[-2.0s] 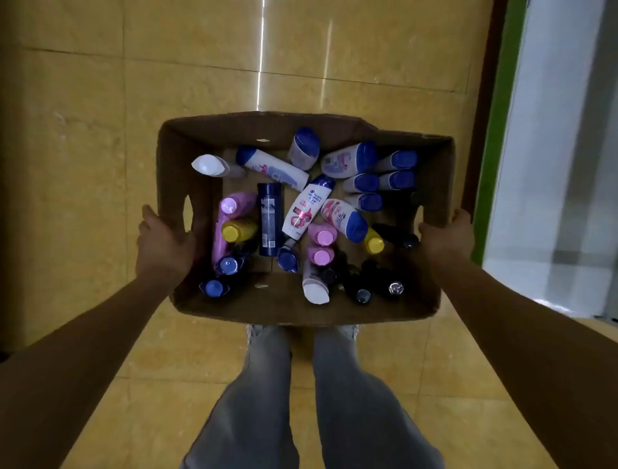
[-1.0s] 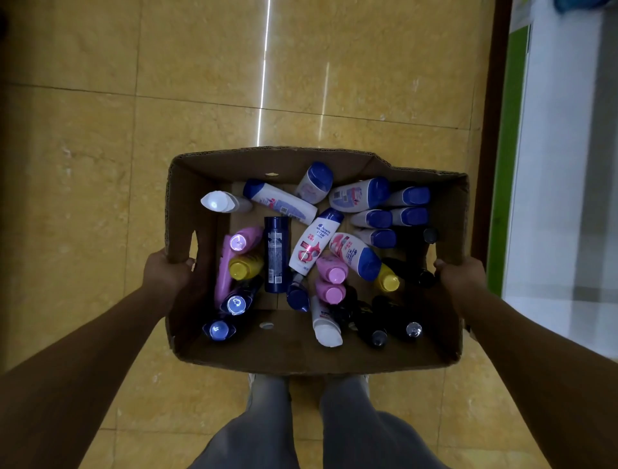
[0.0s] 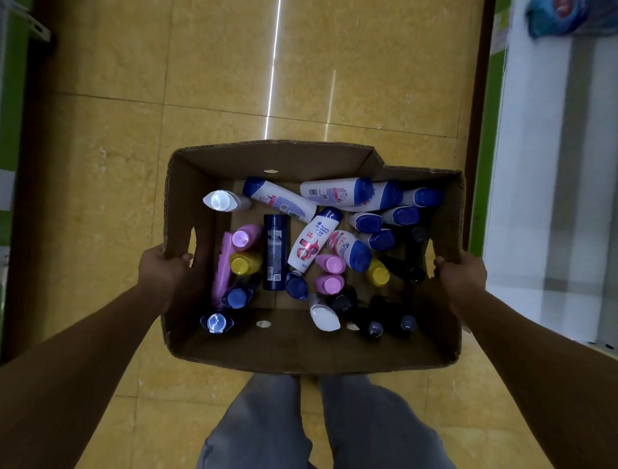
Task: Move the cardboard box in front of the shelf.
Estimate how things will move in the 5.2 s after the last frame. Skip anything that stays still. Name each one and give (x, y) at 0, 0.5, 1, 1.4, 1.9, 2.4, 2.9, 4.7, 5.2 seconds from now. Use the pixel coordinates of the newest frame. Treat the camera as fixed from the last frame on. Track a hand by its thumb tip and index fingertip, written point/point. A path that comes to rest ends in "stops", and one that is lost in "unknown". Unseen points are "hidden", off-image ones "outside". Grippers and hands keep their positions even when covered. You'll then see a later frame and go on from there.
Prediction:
open cardboard box: (313, 258) (271, 267) hidden hidden hidden hidden hidden hidden hidden
dark blue CLEAR shampoo bottle with lime label: (296, 284) (224, 327) hidden hidden hidden hidden hidden hidden hidden
dark blue CLEAR shampoo bottle with blue splash label: (240, 292) (52, 361) hidden hidden hidden hidden hidden hidden hidden
yellow shampoo bottle: (245, 263) (110, 269) hidden hidden hidden hidden hidden hidden hidden
left hand: (189, 257)/(192, 252) outside unknown
right hand: (439, 258)/(439, 252) (586, 259)/(570, 248) unknown

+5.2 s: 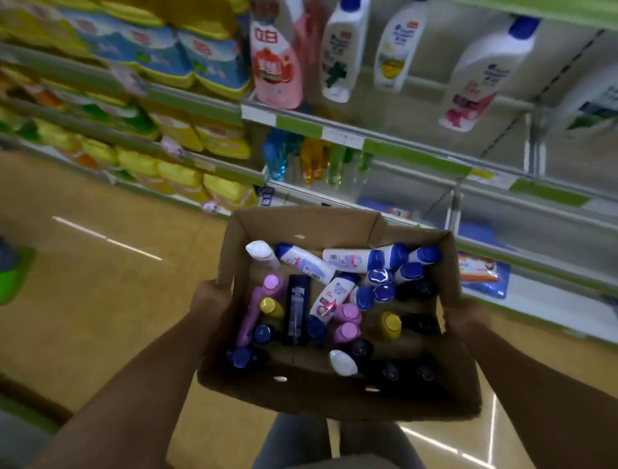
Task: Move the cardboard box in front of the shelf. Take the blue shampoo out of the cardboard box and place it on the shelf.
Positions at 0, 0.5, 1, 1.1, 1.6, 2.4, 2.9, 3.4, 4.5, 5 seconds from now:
open cardboard box: (338, 312) (352, 274) (359, 272) (359, 271) (357, 275) (364, 277) stops
dark blue CLEAR shampoo bottle with lime label: (317, 329) (330, 286) (337, 284) (336, 285) (332, 295) (335, 287) (327, 285) (326, 279) outside (354, 22)
dark blue CLEAR shampoo bottle with blue splash label: (264, 335) (289, 275) (299, 273) (297, 272) (294, 278) stops
yellow shampoo bottle: (272, 308) (298, 260) (307, 261) (305, 260) (302, 264) stops
left hand: (232, 279)/(233, 296) (270, 230)/(269, 238) (280, 238)/(281, 239) (279, 238)/(280, 238) (276, 243)/(274, 243) (289, 244)/(286, 221) (286, 271)/(290, 256) (275, 245)/(285, 236) (318, 61)/(365, 101) (317, 62)/(364, 103)
right hand: (444, 304)/(442, 316) (445, 299)/(443, 301) (447, 294)/(443, 296) (447, 293)/(445, 296) (446, 300)/(444, 301) (416, 282)/(437, 267) (321, 291)/(325, 275) (324, 280)/(324, 273) outside outside

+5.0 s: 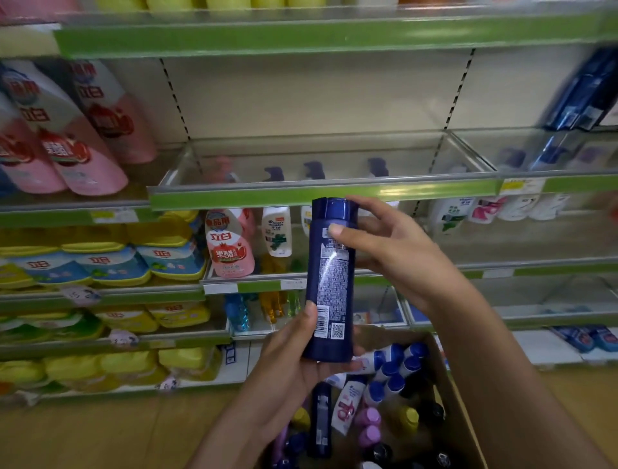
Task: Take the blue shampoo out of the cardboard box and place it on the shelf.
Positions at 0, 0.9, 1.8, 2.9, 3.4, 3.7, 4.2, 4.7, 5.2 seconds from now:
dark blue CLEAR shampoo bottle with lime label: (330, 280) (342, 269) (346, 243) (244, 174) (174, 128) (172, 129) (181, 122) (187, 109) (194, 103)
left hand: (318, 307)/(342, 306) (342, 302)/(344, 292) (342, 291)/(335, 274) (245, 222)/(242, 203) (181, 172)/(178, 154) (181, 168)/(178, 151) (188, 154)/(189, 146) (193, 139)/(191, 132) (197, 134)/(196, 127)
right hand: (330, 234)/(338, 201) (335, 229)/(353, 188) (351, 201)/(343, 179) (249, 130)/(250, 109) (174, 100)/(184, 80) (170, 104)/(173, 86) (177, 103)/(179, 83) (186, 91)/(188, 74) (190, 85)/(196, 72)

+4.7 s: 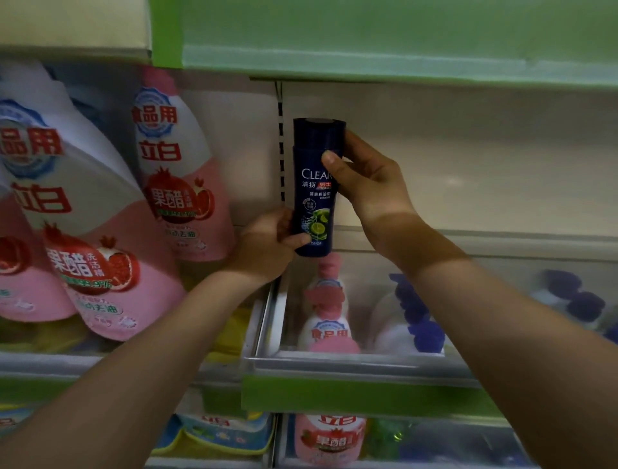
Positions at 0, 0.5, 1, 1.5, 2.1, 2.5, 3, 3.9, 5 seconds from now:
dark blue CLEAR shampoo bottle with lime label: (316, 188) (313, 176) (312, 175) (321, 191) stops
left hand: (308, 234)/(310, 224) (305, 220)/(301, 209) (304, 219)/(300, 207) (308, 224)/(295, 202) outside outside outside outside unknown
right hand: (325, 160)/(326, 132) (320, 150)/(326, 130) (321, 152)/(330, 135) (345, 182)/(356, 161) outside outside outside outside outside

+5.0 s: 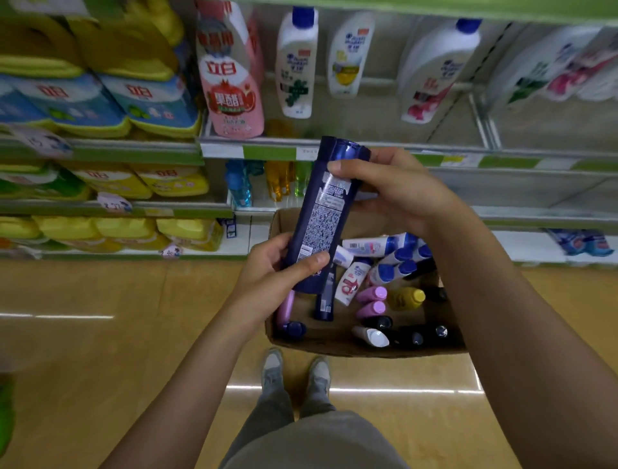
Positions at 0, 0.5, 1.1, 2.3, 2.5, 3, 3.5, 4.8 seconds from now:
dark blue CLEAR shampoo bottle with blue splash label: (323, 216) (325, 181) (337, 166) (388, 68) outside outside outside outside
left hand: (327, 258)/(323, 232) (337, 229)/(317, 207) (364, 238)/(314, 197) (357, 190)/(343, 139) (319, 136)/(303, 80) outside outside outside
right hand: (328, 172)/(326, 172) (306, 143)/(325, 130) (329, 121)/(326, 107) outside outside outside outside outside

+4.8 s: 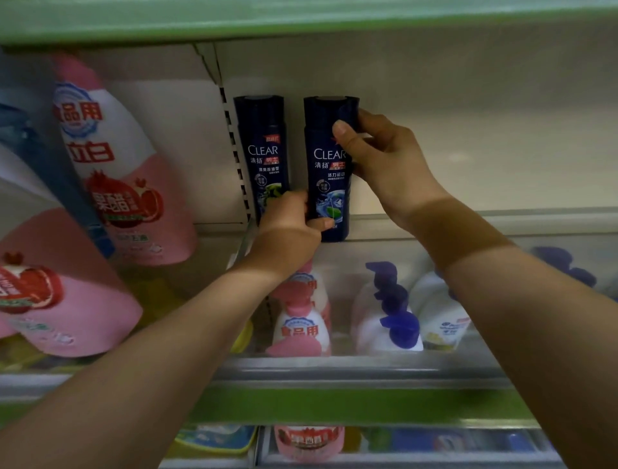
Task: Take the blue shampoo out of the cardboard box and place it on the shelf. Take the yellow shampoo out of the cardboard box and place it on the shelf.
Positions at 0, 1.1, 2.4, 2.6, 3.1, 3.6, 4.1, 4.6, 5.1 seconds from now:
dark blue CLEAR shampoo bottle with blue splash label: (329, 169) (330, 161) (552, 363) (552, 363) hidden hidden hidden hidden hidden
left hand: (331, 215)/(322, 201) (331, 205)/(316, 193) outside outside outside outside outside outside outside
right hand: (333, 126)/(328, 117) (337, 126)/(343, 119) outside outside outside outside outside outside outside

